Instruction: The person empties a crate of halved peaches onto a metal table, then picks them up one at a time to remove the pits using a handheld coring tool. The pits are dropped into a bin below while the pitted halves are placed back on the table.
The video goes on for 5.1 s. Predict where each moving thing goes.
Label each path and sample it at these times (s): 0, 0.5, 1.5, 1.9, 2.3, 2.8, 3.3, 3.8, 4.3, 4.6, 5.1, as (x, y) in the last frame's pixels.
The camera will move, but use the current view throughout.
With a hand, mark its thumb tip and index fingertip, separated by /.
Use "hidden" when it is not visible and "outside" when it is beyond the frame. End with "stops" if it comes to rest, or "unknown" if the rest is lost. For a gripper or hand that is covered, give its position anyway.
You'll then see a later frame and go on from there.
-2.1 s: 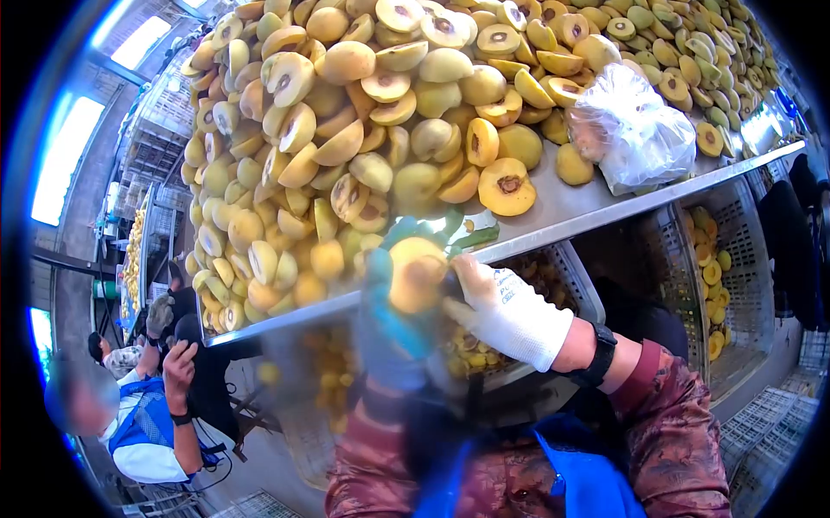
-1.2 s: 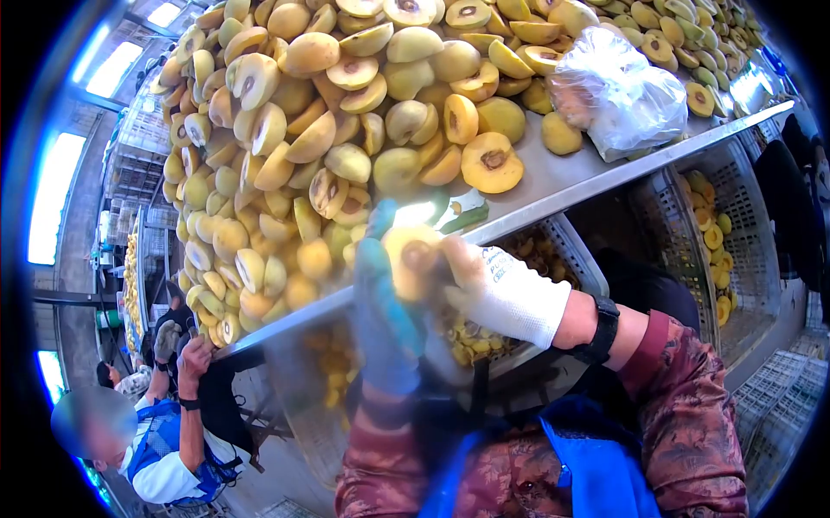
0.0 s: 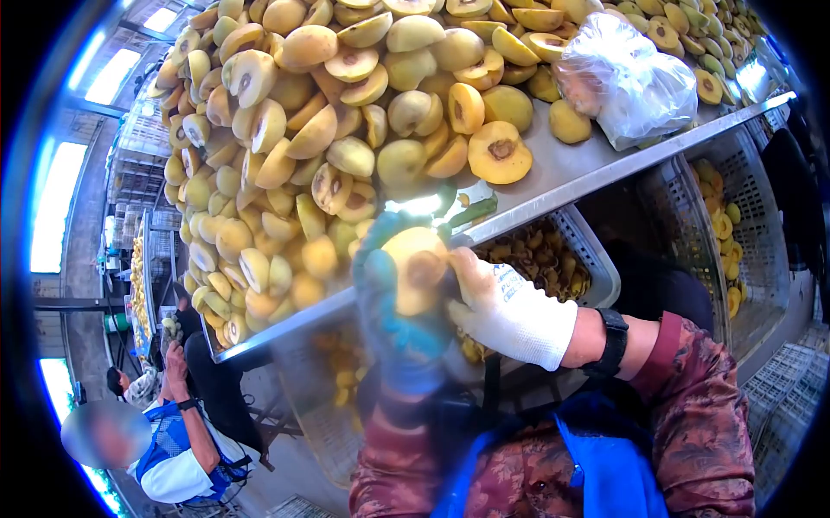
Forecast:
black-handled coring tool: (450, 285) (450, 308) (460, 341) (447, 335) (480, 309) (475, 326) (454, 313) (458, 276) (480, 242) (480, 228) (445, 279)
yellow peach half: (416, 269) (420, 279) (437, 295) (425, 287) (338, 308) hidden hidden hidden hidden hidden hidden
yellow peach half: (320, 256) (320, 256) (320, 256) (320, 256) (320, 256) (321, 255) (334, 266) (422, 262) (429, 271) (441, 257) (397, 275)
left hand: (367, 263)/(390, 216) (389, 281)/(394, 230) (422, 284)/(452, 255) (387, 272)/(424, 233) (291, 297)/(318, 264) (333, 271)/(299, 243) (285, 262)/(326, 232) (375, 246)/(409, 215) (412, 251)/(422, 221) (399, 254)/(412, 211) (333, 254)/(378, 220)
right hand: (446, 278)/(459, 296) (449, 288)/(454, 326) (440, 375)/(450, 374) (431, 369)/(456, 374) (500, 317)/(491, 308) (495, 322)/(483, 311) (444, 345)/(443, 304) (455, 292)/(466, 275) (463, 269)/(462, 230) (440, 256)/(455, 216) (431, 299)/(449, 274)

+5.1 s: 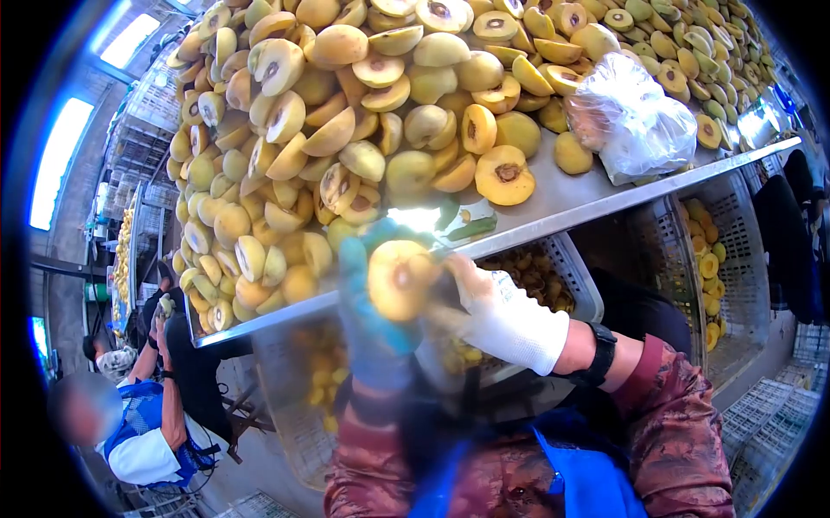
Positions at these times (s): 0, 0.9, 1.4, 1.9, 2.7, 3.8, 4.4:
black-handled coring tool: (445, 287) (448, 311) (445, 312) (454, 340) (449, 338) (464, 310) (477, 286)
yellow peach half: (401, 278) (420, 295) (433, 282) (446, 296) (431, 282) hidden hidden
yellow peach half: (372, 246) (372, 246) (372, 246) (372, 246) (372, 246) (394, 244) (377, 245)
left hand: (342, 252)/(388, 225) (372, 265)/(411, 247) (405, 269)/(413, 234) (451, 294)/(466, 269) (383, 257)/(432, 230) (393, 252)/(380, 220) (343, 239)/(360, 211)
right hand: (430, 306)/(448, 283) (447, 296)/(443, 315) (437, 336)/(447, 308) (444, 365)/(451, 349) (435, 371)/(451, 369) (483, 318)/(479, 299) (481, 300)/(478, 277)

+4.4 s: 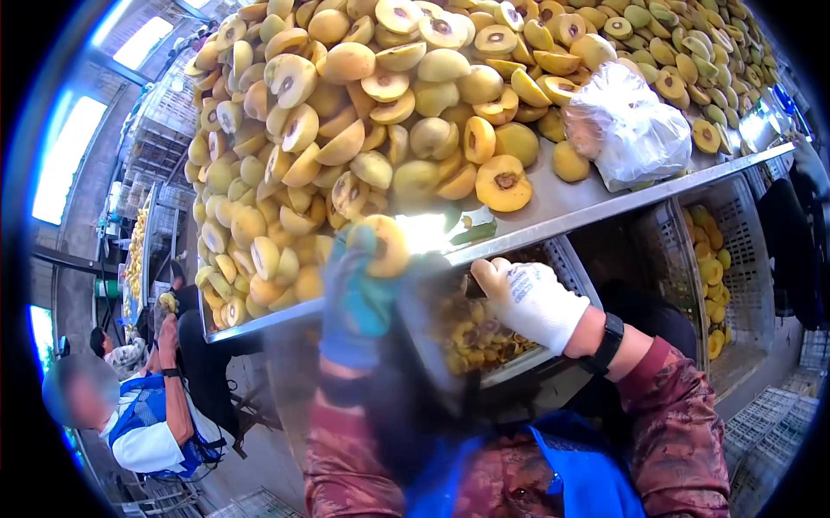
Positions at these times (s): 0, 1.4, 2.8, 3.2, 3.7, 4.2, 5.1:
black-handled coring tool: (475, 286) (449, 316) (453, 336) (492, 301) (611, 182) (609, 167) (631, 151)
yellow peach half: (381, 246) (442, 278) (399, 268) hidden hidden hidden hidden
white plastic bin of pits: (495, 317) (495, 317) (495, 317) (495, 317) (506, 307) (514, 334) (495, 310)
left hand: (351, 240)/(368, 216) (409, 262)/(427, 241) (341, 244)/(395, 220) (303, 329)/(280, 299) (497, 359)/(504, 356) (484, 337)/(489, 333) (520, 376)/(519, 369)
right hand: (478, 300)/(476, 278) (448, 331)/(444, 306) (452, 347)/(454, 322) (506, 301)/(501, 293) (572, 187)/(575, 163) (569, 189)/(571, 165) (594, 148)/(595, 134)

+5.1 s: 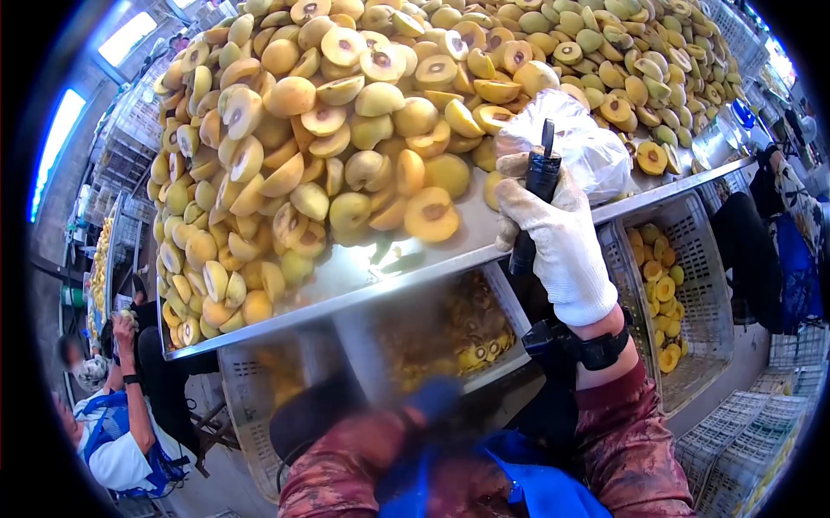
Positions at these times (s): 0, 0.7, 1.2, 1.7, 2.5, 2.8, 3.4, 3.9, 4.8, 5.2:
black-handled coring tool: (539, 184) (566, 200) (505, 216) (391, 273) (357, 314) (356, 332) (358, 342) (370, 356) (372, 366) (357, 359)
large yellow peach half: (431, 215) (431, 233) (431, 246) (345, 288) (328, 309) (329, 316) (334, 320) (356, 325) (350, 326) (343, 321)
left hand: (461, 398)/(460, 391) (446, 214)/(464, 190) (424, 247)/(433, 223) (288, 269)/(331, 243) (293, 303)/(312, 266) (288, 314)/(313, 275) (299, 316)/(316, 279) (334, 308)/(359, 287) (357, 323)/(372, 306) (314, 307)/(353, 280)
right hand: (498, 184)/(504, 169) (532, 199)/(535, 180) (470, 225)/(481, 205) (351, 285)/(362, 262) (349, 330)/(364, 316) (350, 316)/(363, 346) (350, 363)/(357, 334) (362, 376)/(369, 344) (357, 393)/(365, 387) (346, 389)/(354, 388)

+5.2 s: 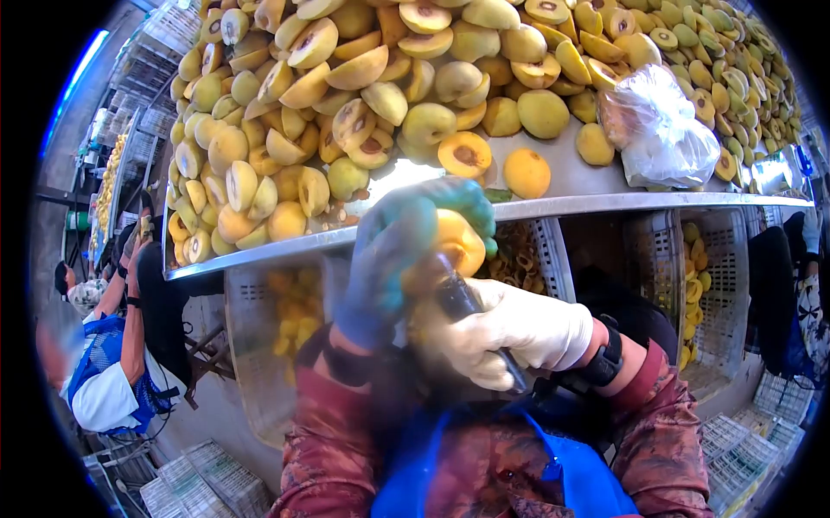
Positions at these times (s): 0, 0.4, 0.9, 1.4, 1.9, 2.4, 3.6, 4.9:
black-handled coring tool: (459, 300) (448, 297) (456, 299) (457, 289) (456, 233) (443, 234) (427, 278) (428, 304)
large yellow peach half: (449, 246) (385, 241) hidden hidden hidden hidden hidden hidden
pale yellow peach half: hidden hidden hidden hidden (401, 194) (414, 204) (435, 229) (341, 230)
left hand: (428, 220)/(471, 195) (331, 208)/(364, 175) (403, 173)/(416, 116) (426, 135)/(437, 104) (331, 162)/(403, 146) (373, 182)/(401, 153) (407, 203)/(426, 186) (271, 198)/(341, 174)
right hand: (442, 340)/(444, 338) (458, 315)/(450, 290) (477, 315)/(471, 305) (475, 315)/(467, 295) (434, 261)/(451, 217) (435, 251)/(448, 229) (417, 300)/(425, 266) (451, 321)/(442, 301)

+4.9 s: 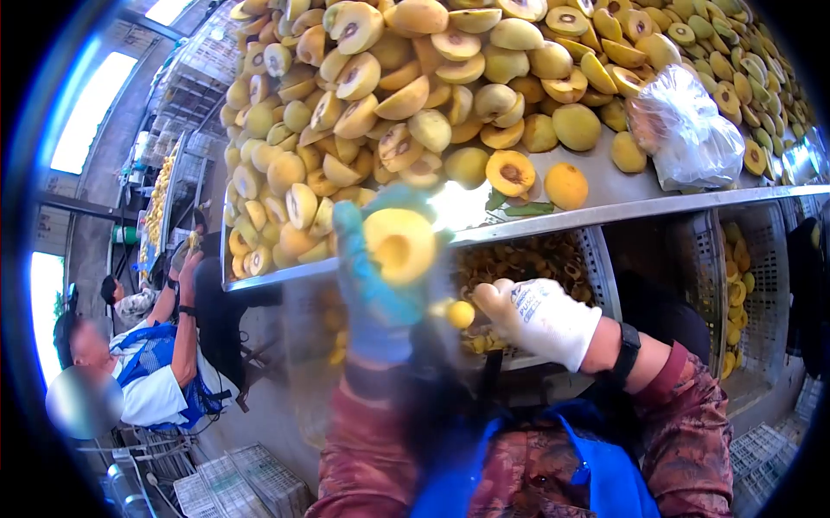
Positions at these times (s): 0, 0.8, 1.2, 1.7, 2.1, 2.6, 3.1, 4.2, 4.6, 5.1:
black-handled coring tool: (477, 311) (516, 297) (524, 257) (503, 255) (494, 268) (488, 277) (486, 282) (496, 310) (495, 303) (508, 314)
orange peach half with pit: (510, 172) (490, 199) (478, 216) (481, 240) (479, 245) (479, 249) (485, 252) (498, 275) (483, 262) (507, 271)
left hand: (335, 219)/(396, 197) (513, 192)/(536, 171) (472, 207)/(484, 181) (457, 221)/(471, 198) (452, 228)/(471, 206) (477, 236)/(475, 213) (465, 215)/(484, 213) (490, 255)/(502, 241) (487, 241)/(495, 229) (484, 248)/(523, 242)
right hand: (499, 326)/(490, 308) (525, 307)/(526, 308) (509, 277)/(520, 237) (490, 274)/(506, 257) (494, 253)/(482, 276) (479, 291)/(489, 271) (480, 300)/(489, 272) (486, 340)/(492, 330) (484, 331)/(485, 317) (497, 341)/(518, 348)

